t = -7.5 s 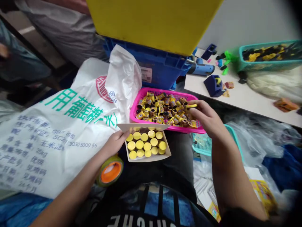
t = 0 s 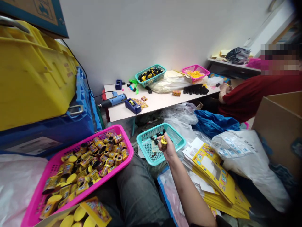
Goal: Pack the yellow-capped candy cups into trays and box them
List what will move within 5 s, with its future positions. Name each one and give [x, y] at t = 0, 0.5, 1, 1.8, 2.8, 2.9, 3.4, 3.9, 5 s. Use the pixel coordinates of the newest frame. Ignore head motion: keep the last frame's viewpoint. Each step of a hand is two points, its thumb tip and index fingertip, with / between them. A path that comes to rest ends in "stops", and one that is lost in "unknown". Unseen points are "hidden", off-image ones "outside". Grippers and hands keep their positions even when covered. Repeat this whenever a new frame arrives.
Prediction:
yellow-capped candy cup: [164, 143] [158, 141] [151, 138] outside hidden hidden hidden hidden hidden
yellow-capped candy cup: hidden hidden hidden hidden hidden hidden [76, 208] outside outside
right hand: [164, 134]/[158, 139] [162, 133]/[161, 139] [148, 136]/[150, 134] outside [96, 175]/[94, 173] [90, 177]/[90, 174] [69, 221]/[80, 195] outside outside

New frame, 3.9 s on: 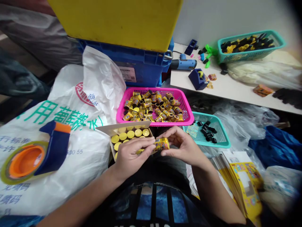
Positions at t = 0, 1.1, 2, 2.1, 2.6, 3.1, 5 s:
yellow-capped candy cup: [161, 144] [145, 147] hidden hidden hidden hidden hidden
yellow-capped candy cup: hidden hidden hidden [150, 108] [151, 145] [150, 145] hidden
left hand: [153, 145]/[155, 144] [137, 158]/[138, 155] [143, 156]/[148, 153] [143, 155]/[148, 153] [142, 156]/[148, 153] [139, 158]/[145, 155] unknown
right hand: [160, 156]/[164, 141] [143, 152]/[144, 143] [150, 117]/[146, 112] [153, 115]/[150, 109] [153, 151]/[148, 147] [150, 151]/[145, 145] unknown

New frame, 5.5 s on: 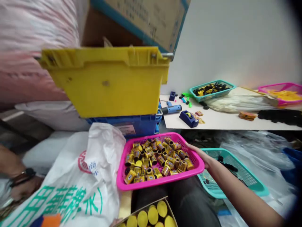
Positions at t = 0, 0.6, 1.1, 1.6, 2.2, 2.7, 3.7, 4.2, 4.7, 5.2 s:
yellow candy display box: hidden [152, 225] [156, 224] outside outside outside outside outside outside outside
pink basket of candy cups: [158, 160] [148, 156] [152, 150] stops
right hand: [185, 145]/[178, 147] [175, 146]/[166, 146] outside/[178, 193] unknown

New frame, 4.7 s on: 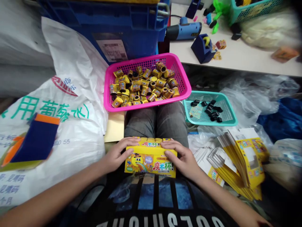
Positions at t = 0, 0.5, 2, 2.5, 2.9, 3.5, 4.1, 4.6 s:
yellow candy display box: [151, 158] [152, 158] hidden hidden hidden [138, 126] [138, 126] [142, 124]
strip of clear tape: hidden hidden hidden hidden hidden [212, 80] [139, 134] [142, 137]
left hand: [132, 151]/[138, 147] [135, 140]/[140, 140] [193, 55]/[196, 51] [200, 54]/[203, 34] unknown
right hand: [165, 153]/[161, 149] [167, 142]/[164, 145] unknown

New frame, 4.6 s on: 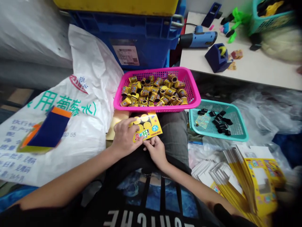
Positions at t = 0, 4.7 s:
left hand: [140, 133]/[138, 128] [187, 148]/[193, 150]
right hand: [143, 140]/[152, 145] [265, 181]/[263, 177]

